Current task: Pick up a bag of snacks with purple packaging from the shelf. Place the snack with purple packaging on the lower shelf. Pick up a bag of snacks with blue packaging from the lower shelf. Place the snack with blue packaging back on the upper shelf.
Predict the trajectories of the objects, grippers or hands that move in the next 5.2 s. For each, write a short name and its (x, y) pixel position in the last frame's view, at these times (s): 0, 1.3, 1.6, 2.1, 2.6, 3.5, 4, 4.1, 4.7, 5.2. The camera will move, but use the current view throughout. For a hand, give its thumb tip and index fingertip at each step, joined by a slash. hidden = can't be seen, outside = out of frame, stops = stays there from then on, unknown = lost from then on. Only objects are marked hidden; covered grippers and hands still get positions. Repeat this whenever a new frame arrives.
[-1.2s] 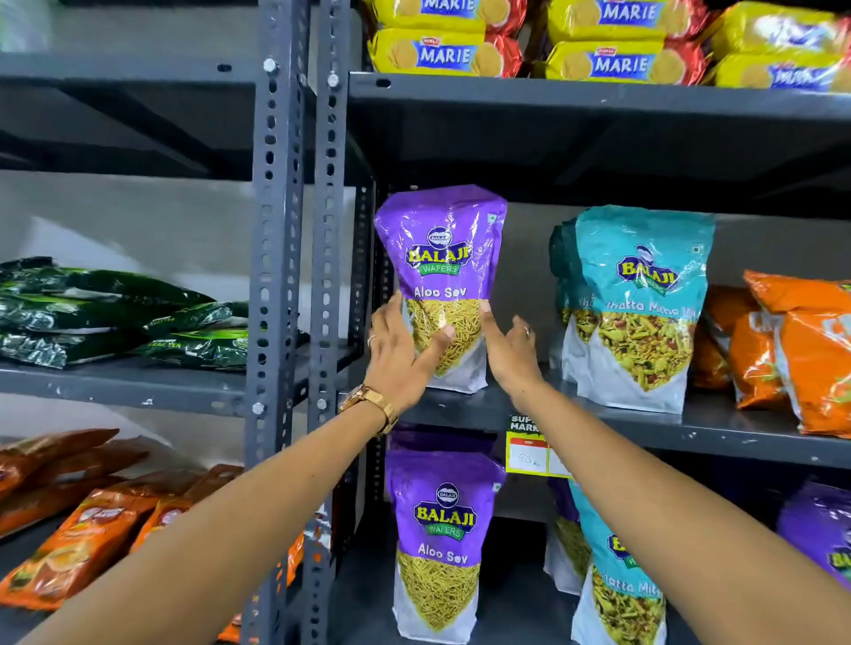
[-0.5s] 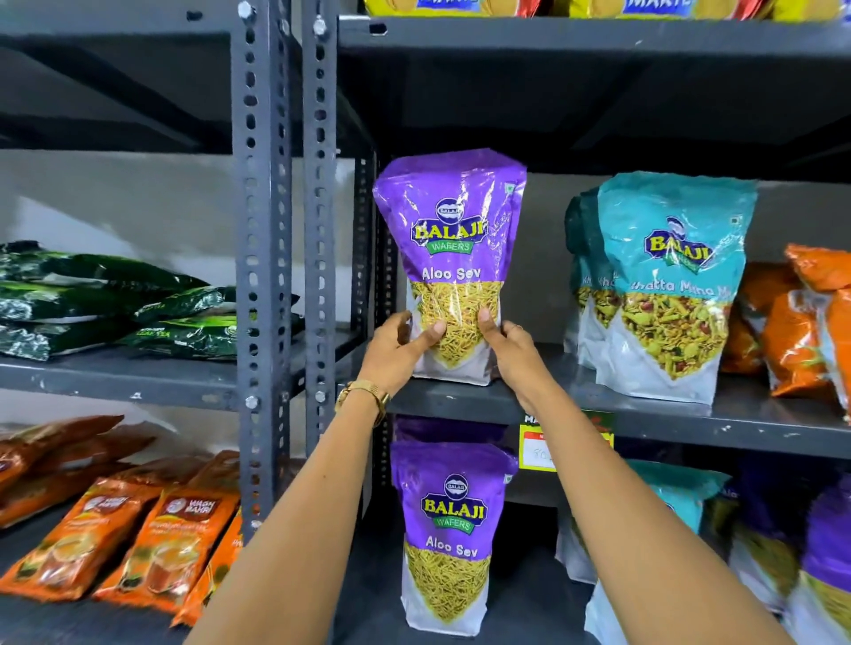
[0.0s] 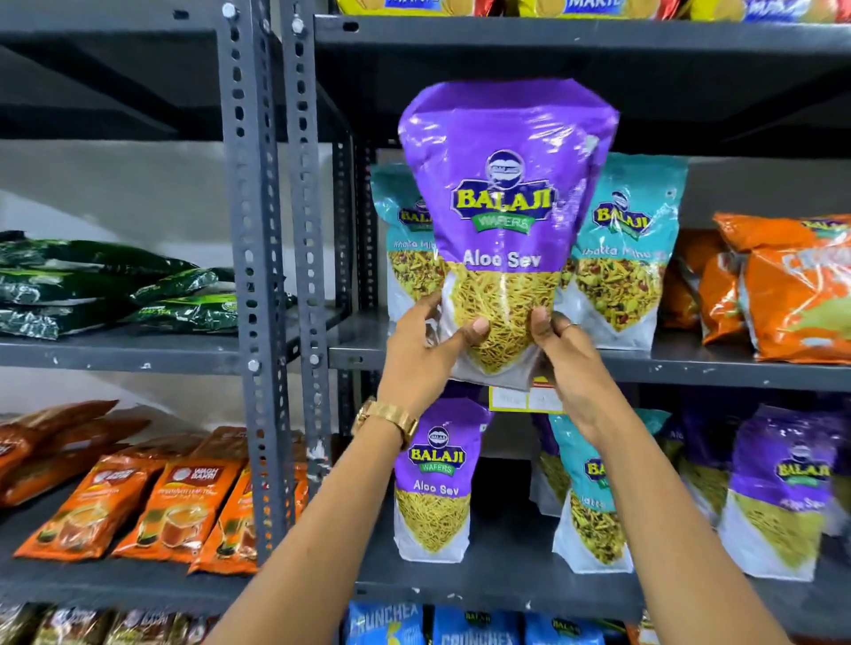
purple Balaji Aloo Sev bag: (504, 233) (735, 503) (701, 490) (701, 472) (694, 476) stops
teal Balaji Khatta Mitha Mix bag: (594, 492) (594, 492) (594, 492) (594, 492) (595, 478) (611, 434) (446, 223) (438, 237) (427, 238) (428, 236)
left hand: (491, 321)/(457, 296) (719, 556)/(688, 520) (691, 534)/(665, 504) (681, 530)/(676, 511) (610, 508)/(592, 492) (596, 541)/(570, 473) (436, 276)/(421, 253) (426, 280)/(418, 258) (413, 285)/(397, 270) (415, 281)/(392, 265)
right hand: (531, 308)/(509, 314) (752, 551)/(743, 545) (724, 548)/(722, 526) (719, 535)/(737, 542) (625, 519)/(619, 505) (672, 540)/(669, 501) (453, 297)/(485, 266) (444, 301)/(471, 274) (430, 298)/(455, 275) (437, 303)/(462, 280)

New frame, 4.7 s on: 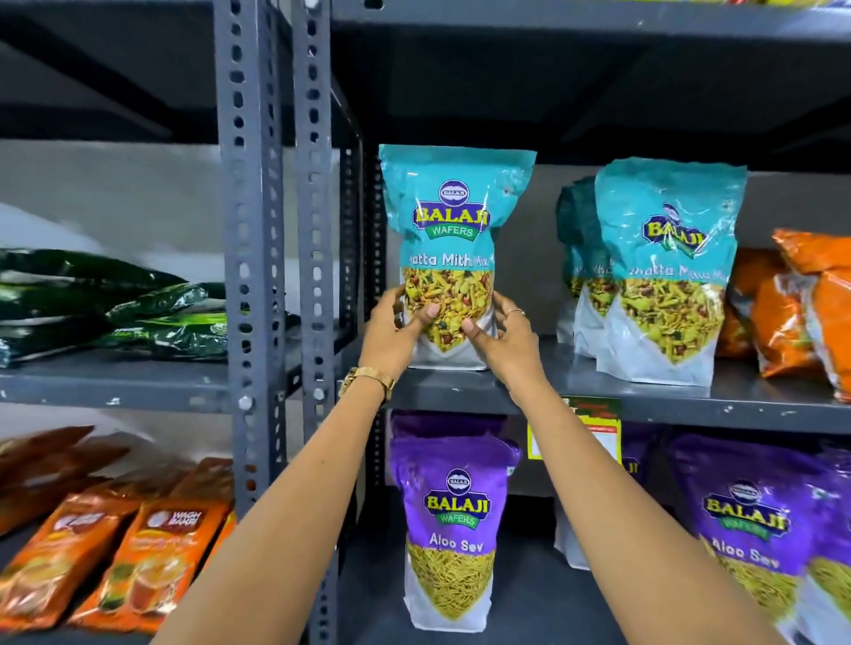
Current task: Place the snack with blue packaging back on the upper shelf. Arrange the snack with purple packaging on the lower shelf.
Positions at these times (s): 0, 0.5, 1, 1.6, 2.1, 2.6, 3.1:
purple Balaji Aloo Sev bag: (745, 529) (745, 529) (745, 529) (745, 529) (749, 534) (670, 531) (648, 525)
teal Balaji Khatta Mitha Mix bag: (449, 253) (450, 251) (440, 335) stops
left hand: (438, 307)/(417, 289) (441, 303)/(412, 284) (545, 435)/(520, 387) (713, 605)/(688, 580) (720, 564)/(720, 573) (693, 611)/(627, 572) (679, 604)/(611, 569)
right hand: (456, 323)/(482, 295) (464, 328)/(490, 302) (604, 429)/(600, 407) (782, 620)/(793, 620) (756, 613)/(763, 598) (695, 612)/(685, 583) (670, 606)/(667, 576)

